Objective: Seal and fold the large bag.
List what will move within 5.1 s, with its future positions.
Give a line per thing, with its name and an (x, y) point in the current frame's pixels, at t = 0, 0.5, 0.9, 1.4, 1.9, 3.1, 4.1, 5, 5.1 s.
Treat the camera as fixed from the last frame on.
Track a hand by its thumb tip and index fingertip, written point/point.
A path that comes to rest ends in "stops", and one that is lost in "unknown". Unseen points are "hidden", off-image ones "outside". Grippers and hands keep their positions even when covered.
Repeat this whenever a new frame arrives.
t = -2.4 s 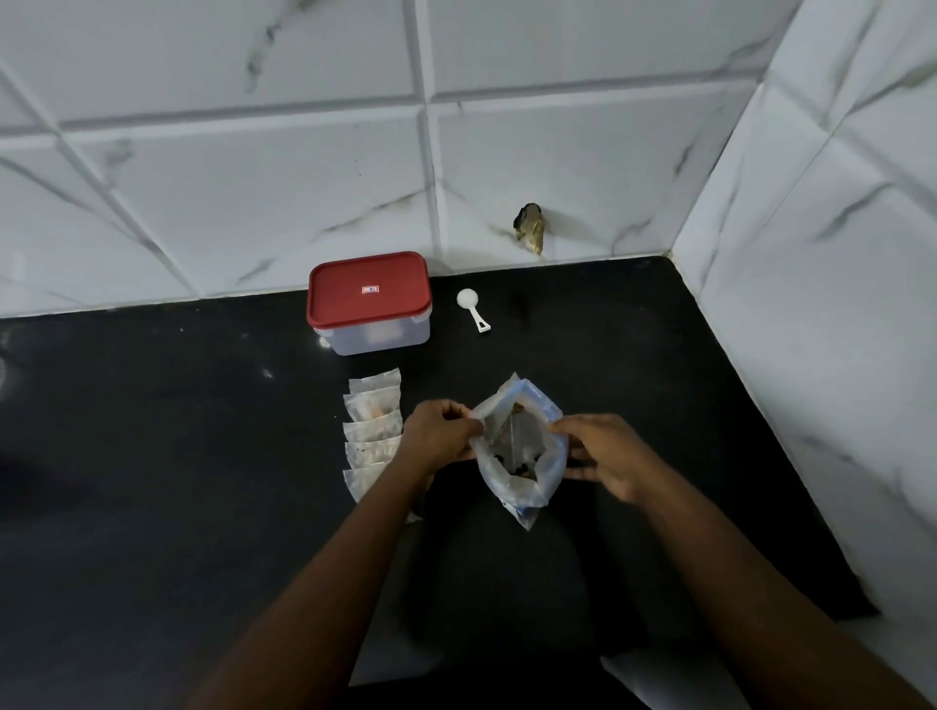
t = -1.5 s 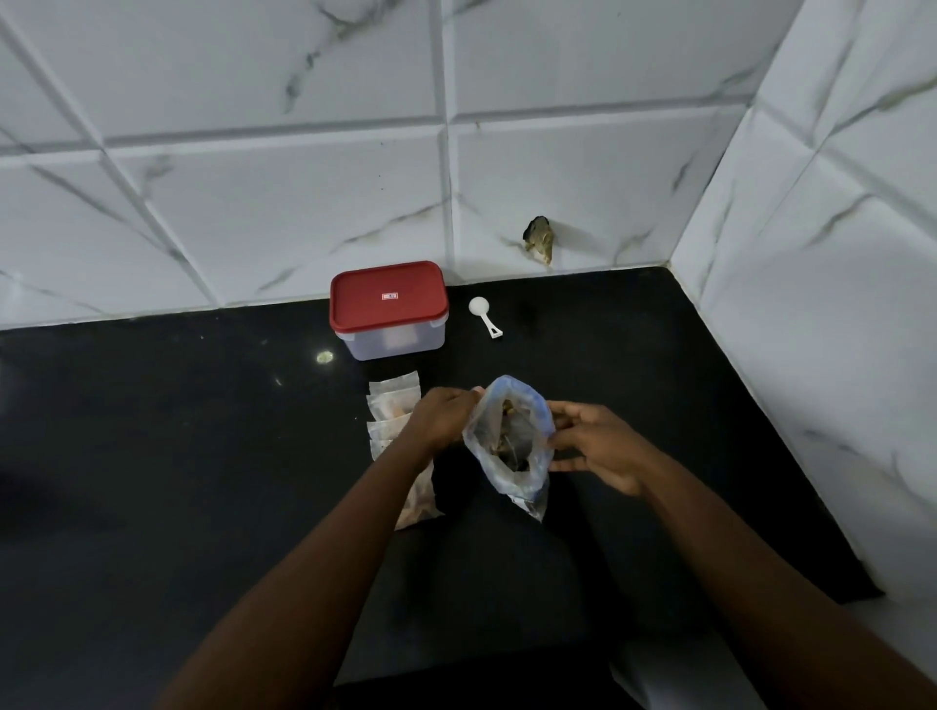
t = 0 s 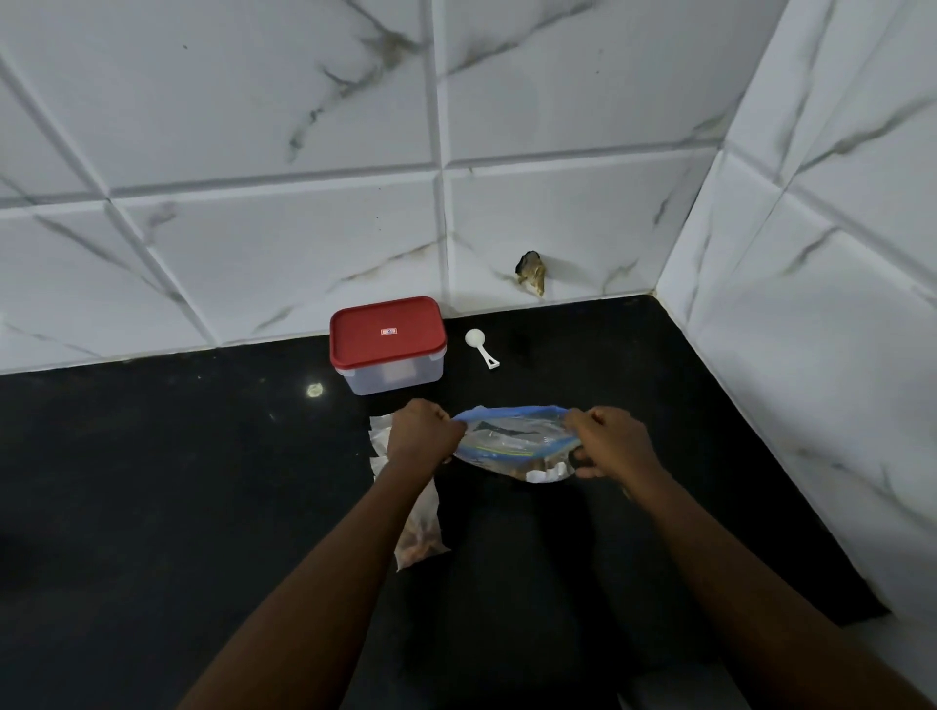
large zip bag with blue seal: (515, 445) (511, 437) (518, 436) (521, 435) (525, 441) (531, 441) (511, 436) (529, 418) (530, 415)
left hand: (461, 425)/(452, 434) (451, 412)/(448, 407) (458, 405)/(455, 411) (548, 382)/(540, 379) (581, 395)/(578, 384) (563, 376)/(569, 374) (489, 403)/(495, 389) (461, 428)/(468, 406) (456, 424)/(466, 410)
right hand: (565, 419)/(569, 433) (567, 428)/(583, 409) (569, 413)/(575, 417) (580, 397)/(572, 406) (587, 399)/(583, 376) (578, 463)/(577, 434) (504, 395)/(503, 383) (509, 361)/(510, 358) (515, 355)/(514, 353)

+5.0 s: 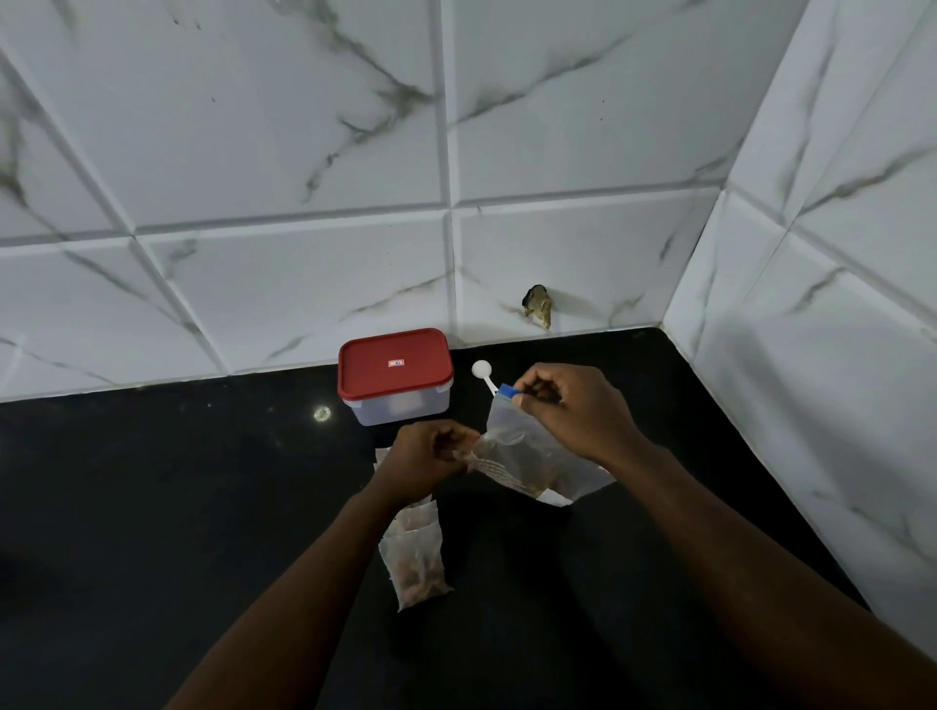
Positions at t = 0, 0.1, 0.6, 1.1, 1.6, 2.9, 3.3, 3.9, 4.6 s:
large zip bag with blue seal: (534, 454) (536, 451) (542, 442) (559, 422) (564, 436) (543, 451) (542, 503) (544, 519) (545, 518)
left hand: (466, 463)/(474, 440) (461, 458)/(472, 444) (467, 465)/(471, 457) (479, 457)/(481, 448) (521, 404)/(520, 385) (472, 468)/(481, 455) (500, 558)/(503, 547) (510, 555)/(513, 524) (516, 563)/(525, 513)
right hand: (515, 398)/(516, 394) (520, 391)/(520, 390) (535, 385)/(529, 374) (567, 362)/(563, 350) (541, 386)/(536, 367) (615, 486)/(604, 463) (605, 551)/(604, 547) (590, 548)/(579, 510) (582, 557)/(576, 497)

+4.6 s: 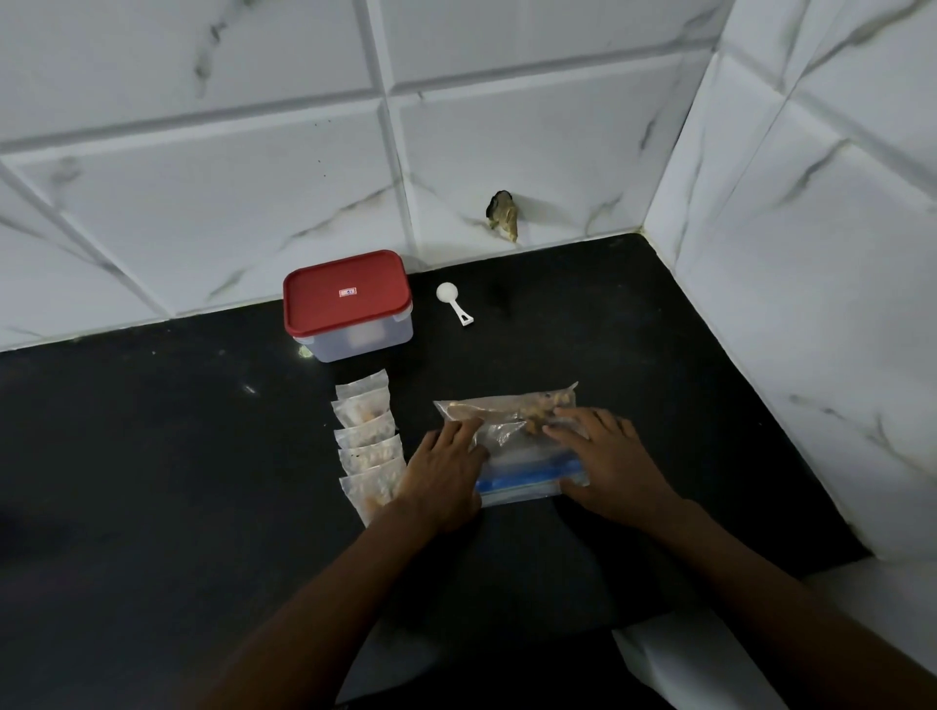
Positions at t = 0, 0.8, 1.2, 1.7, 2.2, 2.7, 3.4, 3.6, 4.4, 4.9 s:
large zip bag with blue seal: (514, 444) (516, 442) (514, 439) (514, 435) (511, 425) (512, 421) (516, 404) (516, 417) (519, 430) (547, 428)
left hand: (485, 489)/(494, 440) (483, 481)/(504, 455) (496, 487)/(502, 467) (489, 464)/(491, 445) (481, 459)/(484, 444) (485, 451)/(490, 429) (485, 402)/(487, 381) (483, 417)/(487, 396) (483, 449)/(490, 402) (489, 397)/(487, 392)
right hand: (551, 479)/(545, 420) (565, 476)/(552, 461) (560, 484)/(551, 471) (552, 458)/(548, 454) (554, 450)/(548, 449) (551, 434)/(545, 436) (557, 386)/(546, 380) (557, 398)/(544, 395) (556, 447)/(546, 401) (600, 422)/(594, 426)

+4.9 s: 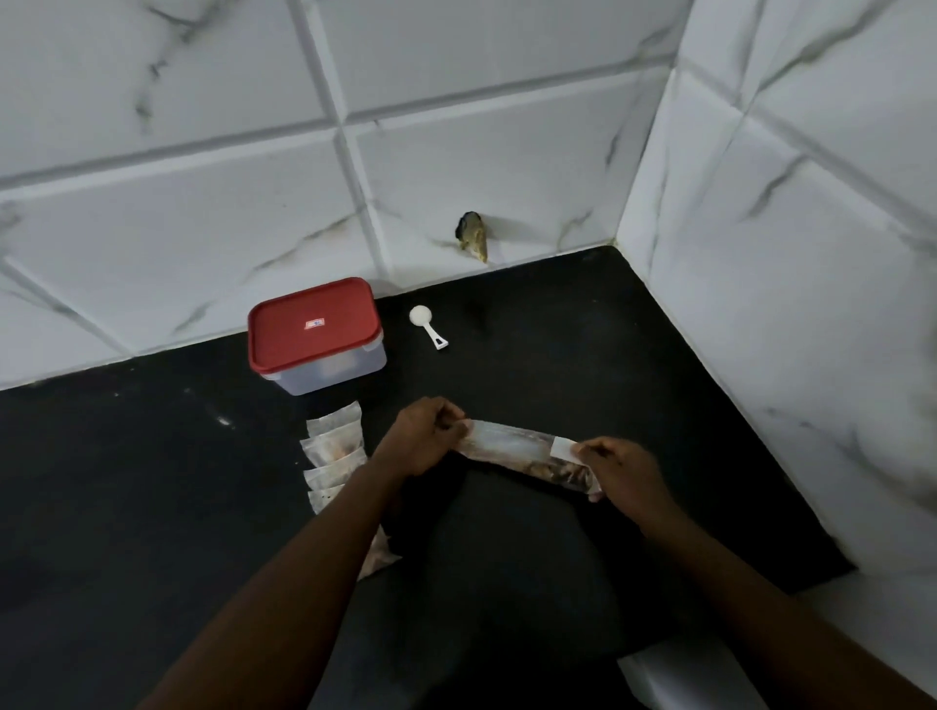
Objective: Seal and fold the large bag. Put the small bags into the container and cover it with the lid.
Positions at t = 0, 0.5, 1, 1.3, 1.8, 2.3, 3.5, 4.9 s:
large zip bag with blue seal: (526, 454) (585, 431) (595, 426) stops
red container lid: (315, 324) (315, 324) (315, 324) (315, 324) (315, 324) (315, 324) (453, 390) (468, 421)
clear plastic container: (325, 365) (325, 365) (325, 365) (325, 365) (325, 365) (325, 365) (462, 440) (443, 467)
left hand: (464, 425)/(462, 420) (528, 387)/(539, 368) (556, 382)/(562, 353) (574, 412)/(574, 372) (488, 384)/(486, 355) (251, 356)/(251, 351) (440, 461)/(401, 395) (442, 484)/(413, 442)
right hand: (577, 447)/(572, 450) (630, 456)/(622, 464) (626, 453)/(632, 422) (600, 466)/(607, 426) (505, 433)/(511, 383) (361, 351)/(391, 315) (506, 391)/(525, 352) (403, 447)/(408, 423)

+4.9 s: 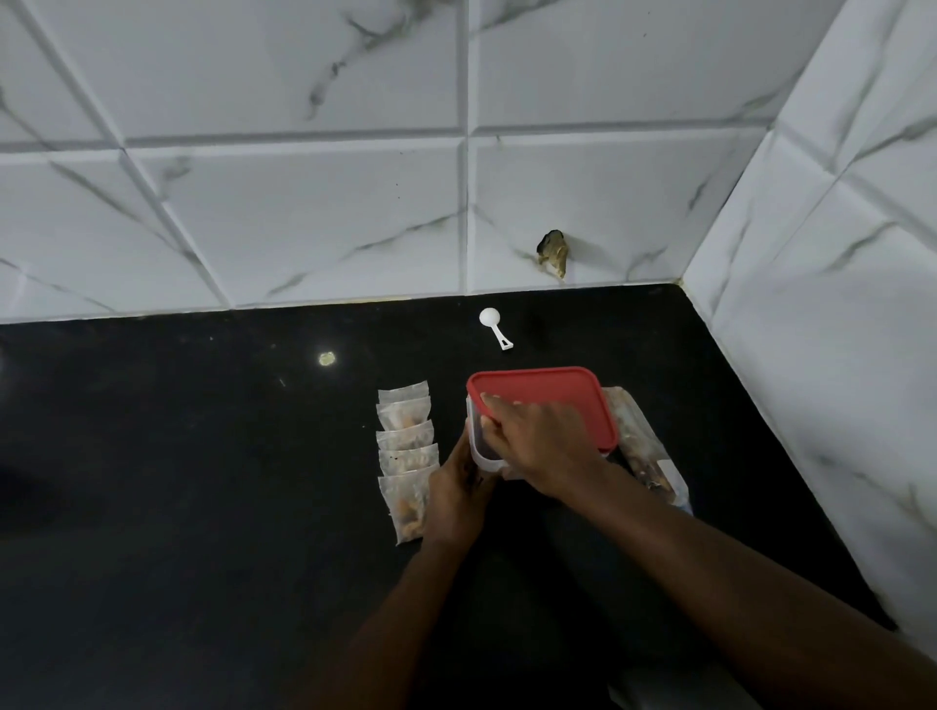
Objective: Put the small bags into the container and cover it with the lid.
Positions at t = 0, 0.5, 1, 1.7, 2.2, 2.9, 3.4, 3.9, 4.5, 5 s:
red container lid: (543, 408) (544, 415) (542, 415) (552, 399) (538, 332) (552, 338) (579, 327) (573, 346) stops
clear plastic container: (505, 451) (543, 464) (541, 463) (544, 444) (545, 422) stops
left hand: (504, 465)/(481, 423) (542, 472)/(477, 378) (612, 458)/(569, 355) (617, 408)/(580, 369) (568, 296)/(554, 260) (503, 326)/(495, 293) (527, 320)/(523, 300) (525, 342)/(520, 338) (582, 347)/(580, 335) (651, 418)/(663, 402)
right hand: (483, 419)/(486, 401) (559, 461)/(603, 378) (564, 480)/(595, 411) (572, 465)/(591, 434) (601, 444)/(614, 386) (604, 333)/(599, 317) (625, 316)/(633, 313) (612, 338)/(620, 335) (643, 392)/(650, 379) (636, 481)/(674, 466)

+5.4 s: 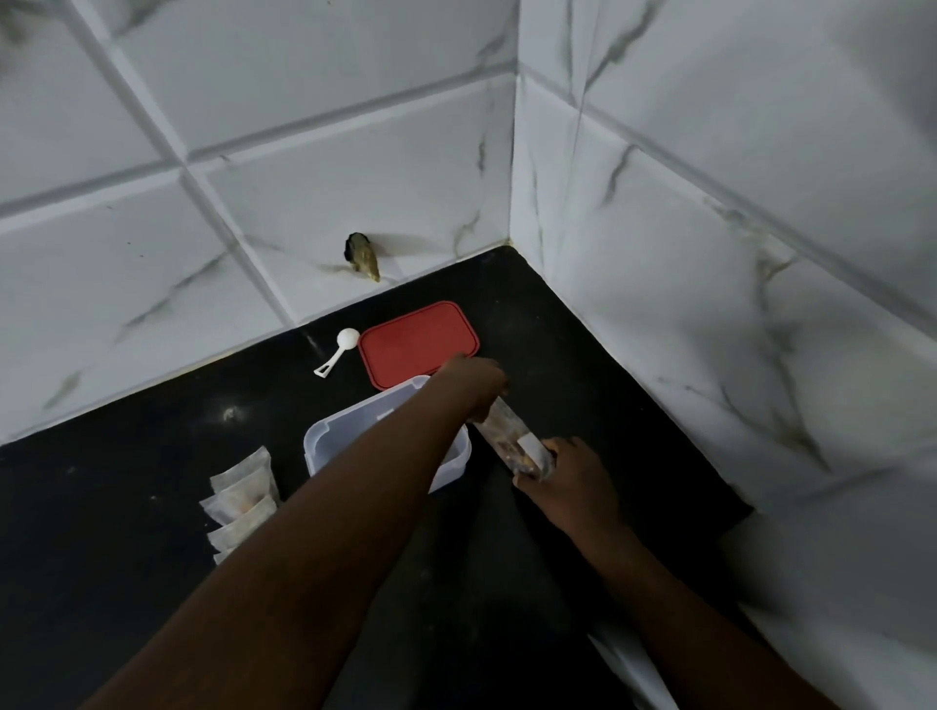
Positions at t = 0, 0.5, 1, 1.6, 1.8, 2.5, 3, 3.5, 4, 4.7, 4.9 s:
large zip bag with blue seal: (511, 433) (514, 408) (431, 343) (370, 409) (372, 411) (386, 434) (374, 436) (388, 431) stops
small filled clear bag: (285, 597) (285, 597) (285, 597) (285, 597) (285, 597) (285, 597) (285, 597) (285, 597) (276, 602) (290, 487) (320, 449)
left hand: (473, 415)/(504, 387) (472, 394)/(490, 369) (372, 366)/(376, 320) (317, 460)/(316, 411) (329, 454)/(333, 420) (336, 463)/(325, 438) (325, 438)/(325, 414) (237, 545)/(231, 525) (239, 588)/(224, 562) (249, 477)/(258, 474) (292, 434)/(297, 434)
right hand: (514, 476)/(538, 450) (526, 446)/(549, 420) (493, 353)/(502, 330) (423, 399)/(425, 371) (411, 399)/(415, 378) (420, 410)/(421, 397) (401, 406)/(400, 391) (272, 516)/(259, 503) (280, 567)/(281, 557) (298, 462)/(294, 462) (330, 424)/(323, 414)

